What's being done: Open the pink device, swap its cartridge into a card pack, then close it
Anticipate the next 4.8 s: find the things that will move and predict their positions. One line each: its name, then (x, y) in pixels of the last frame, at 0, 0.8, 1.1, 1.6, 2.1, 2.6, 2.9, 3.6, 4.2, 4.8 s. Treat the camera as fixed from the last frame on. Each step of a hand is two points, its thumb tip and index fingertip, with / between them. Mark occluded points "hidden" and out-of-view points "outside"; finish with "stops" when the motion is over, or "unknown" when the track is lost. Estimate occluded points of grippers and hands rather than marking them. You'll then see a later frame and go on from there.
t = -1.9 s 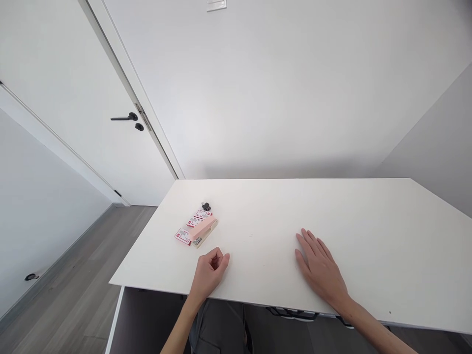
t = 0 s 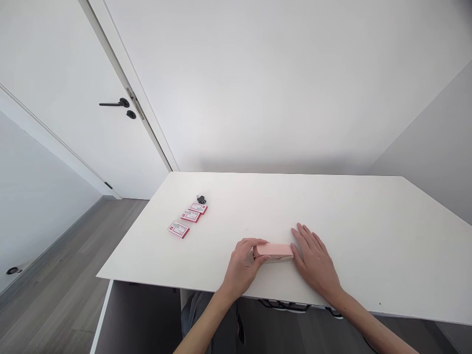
pink stapler: (274, 252) (271, 256) (269, 254) (270, 257) (274, 258) (280, 260) (289, 261) (286, 259) (288, 247) (287, 248)
red and white staple box: (178, 229) (178, 229) (178, 229) (178, 229) (178, 229) (178, 229) (178, 229) (178, 229) (184, 232) (211, 243)
left hand: (266, 255)/(267, 245) (258, 262)/(255, 247) (260, 257)/(262, 254) (264, 263)/(269, 259) (268, 263)/(268, 264) (269, 272)/(268, 264) (266, 266)/(267, 264) (257, 254)/(260, 248) (198, 236)/(187, 224) (217, 250)/(205, 233)
right hand: (293, 246)/(291, 230) (292, 251)/(287, 240) (268, 262)/(267, 246) (271, 262)/(269, 251) (273, 263)/(272, 254) (292, 257)/(286, 252) (313, 261)/(313, 248) (312, 267)/(310, 257) (312, 261)/(313, 250) (334, 260)/(340, 251)

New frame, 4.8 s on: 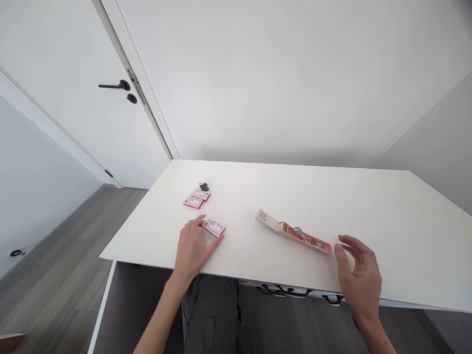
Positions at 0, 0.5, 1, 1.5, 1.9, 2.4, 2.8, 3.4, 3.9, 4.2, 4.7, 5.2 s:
red and white staple box: (213, 227) (246, 254) (258, 257) (253, 250) stops
left hand: (220, 234)/(207, 217) (244, 262)/(241, 248) (258, 267)/(255, 249) (253, 258)/(251, 243) (253, 257)/(250, 238) (247, 248)/(247, 240) (242, 245)/(243, 238) (225, 242)/(228, 237) (235, 251)/(235, 240) (241, 258)/(240, 242) stops
right hand: (338, 246)/(343, 237) (297, 282)/(289, 275) (279, 271)/(276, 258) (289, 262)/(285, 254) (314, 243)/(307, 237) (305, 238)/(298, 234) (311, 236)/(311, 240) (306, 240)/(302, 235) (308, 239)/(306, 239) (299, 247)/(293, 243) (243, 248)/(242, 250) (263, 261)/(260, 243)

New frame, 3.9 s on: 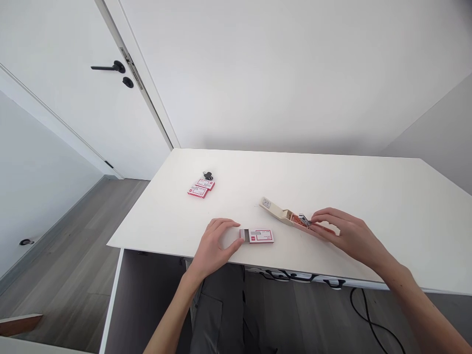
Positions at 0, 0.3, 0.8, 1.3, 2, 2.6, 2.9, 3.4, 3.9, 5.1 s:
pink stapler: (296, 218) (296, 218) (296, 218) (296, 218) (296, 218) (296, 218) (296, 218) (296, 218) (296, 218) (284, 219)
red and white staple box: (257, 235) (258, 235) (255, 236) (258, 237) (257, 239) (259, 240) (259, 240) (257, 242) (205, 211) (189, 204)
left hand: (241, 238)/(241, 227) (248, 244)/(246, 229) (245, 243)/(245, 228) (246, 243)/(245, 229) (249, 246)/(248, 236) (247, 240)/(246, 237) (247, 240)/(247, 230) (253, 252)/(251, 232) (202, 217)/(199, 207) (222, 221)/(218, 213)
right hand: (315, 225)/(313, 225) (308, 232)/(302, 229) (249, 235)/(249, 236) (270, 247)/(266, 230) (270, 246)/(262, 234) (270, 245)/(262, 234) (270, 245)/(262, 233) (266, 248)/(262, 236) (270, 239)/(265, 229) (309, 240)/(306, 234)

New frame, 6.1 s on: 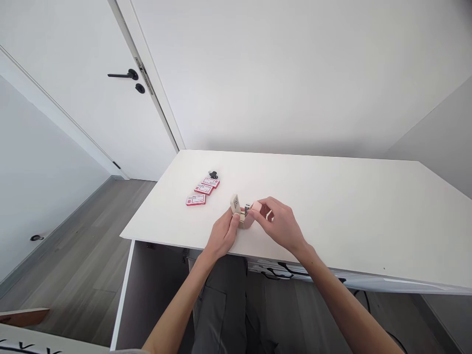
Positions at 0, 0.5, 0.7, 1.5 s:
pink stapler: (246, 212) (235, 207) (233, 196) (219, 182)
left hand: (237, 212)/(244, 212) (234, 208)/(236, 205) (232, 208)/(221, 193) (229, 213)/(228, 208)
right hand: (251, 209)/(255, 213) (231, 193)/(241, 200) (231, 181)/(240, 187) (223, 167)/(233, 185)

